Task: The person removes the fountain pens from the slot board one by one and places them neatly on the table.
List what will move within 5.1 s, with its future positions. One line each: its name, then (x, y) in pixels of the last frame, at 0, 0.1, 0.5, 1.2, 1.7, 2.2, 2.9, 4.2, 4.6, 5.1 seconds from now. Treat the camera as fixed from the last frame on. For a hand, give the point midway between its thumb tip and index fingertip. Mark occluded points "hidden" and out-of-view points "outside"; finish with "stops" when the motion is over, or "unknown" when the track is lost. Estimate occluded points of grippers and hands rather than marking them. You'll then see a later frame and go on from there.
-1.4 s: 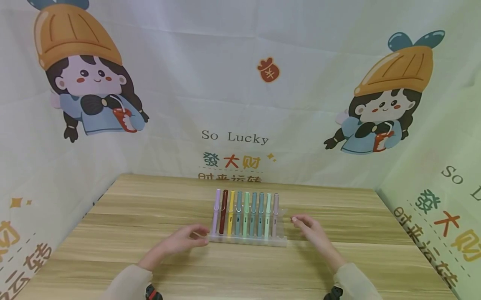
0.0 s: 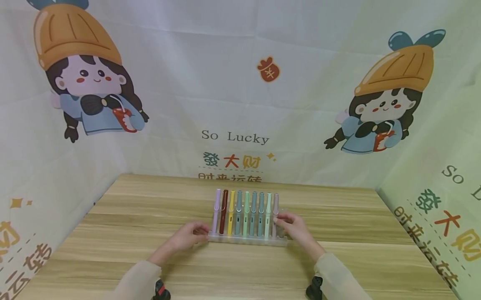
dusty pink fountain pen: (275, 216) (275, 216) (276, 215) (284, 211) (296, 214) (300, 219) (301, 224) (298, 230) stops
right hand: (267, 213) (267, 213) (268, 213) (276, 206) (286, 209) (290, 213) (291, 215) (287, 220) (287, 221) (288, 213)

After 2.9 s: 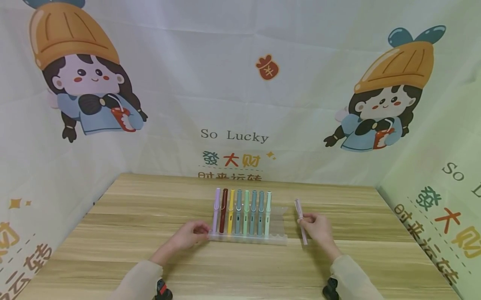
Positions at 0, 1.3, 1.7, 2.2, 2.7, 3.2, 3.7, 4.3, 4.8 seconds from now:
right hand: (291, 214) (287, 218) (288, 220) (288, 212) (278, 214) (267, 211) (262, 212) (261, 213) (265, 207)

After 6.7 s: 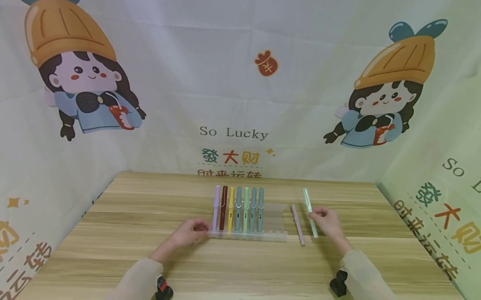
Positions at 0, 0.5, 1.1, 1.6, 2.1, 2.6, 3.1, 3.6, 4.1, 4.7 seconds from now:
pale mint fountain pen: (310, 213) (308, 222) (308, 225) stops
right hand: (300, 209) (298, 216) (297, 220) (296, 217) (294, 216) (295, 212) (281, 211) (264, 212) (257, 212) (254, 212)

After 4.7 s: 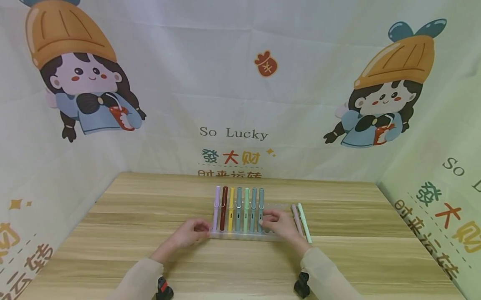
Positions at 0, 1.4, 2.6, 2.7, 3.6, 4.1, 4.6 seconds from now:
blue-gray fountain pen: (261, 210) (278, 201) (314, 209) (315, 211) (319, 220) (316, 224) (314, 224)
right hand: (255, 212) (270, 200) (303, 207) (305, 208) (308, 215) (305, 218) (303, 220)

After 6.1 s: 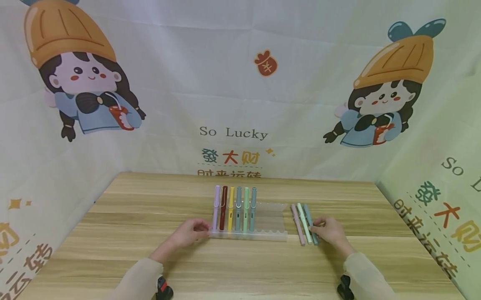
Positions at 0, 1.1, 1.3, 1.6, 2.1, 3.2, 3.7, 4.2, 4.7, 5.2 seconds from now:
blue-gray fountain pen: (253, 209) (253, 209) (253, 209) (253, 209) (253, 209) (254, 209) (255, 206) (260, 204) (270, 202) (284, 202)
right hand: (301, 221) (278, 215) (270, 215) (260, 214) (252, 212) (247, 211) (248, 206) (253, 202) (262, 201) (276, 200)

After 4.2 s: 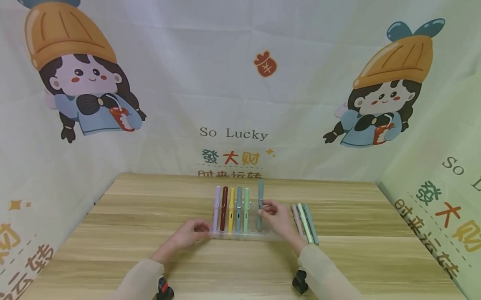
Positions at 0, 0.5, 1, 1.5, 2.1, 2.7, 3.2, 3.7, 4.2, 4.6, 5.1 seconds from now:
blue-gray fountain pen: (260, 205) (270, 203) (285, 203) (302, 206) (319, 210) (326, 219) (325, 226) (323, 226) (321, 227) stops
right hand: (253, 203) (263, 202) (277, 200) (293, 202) (309, 205) (315, 213) (313, 218) (311, 220) stops

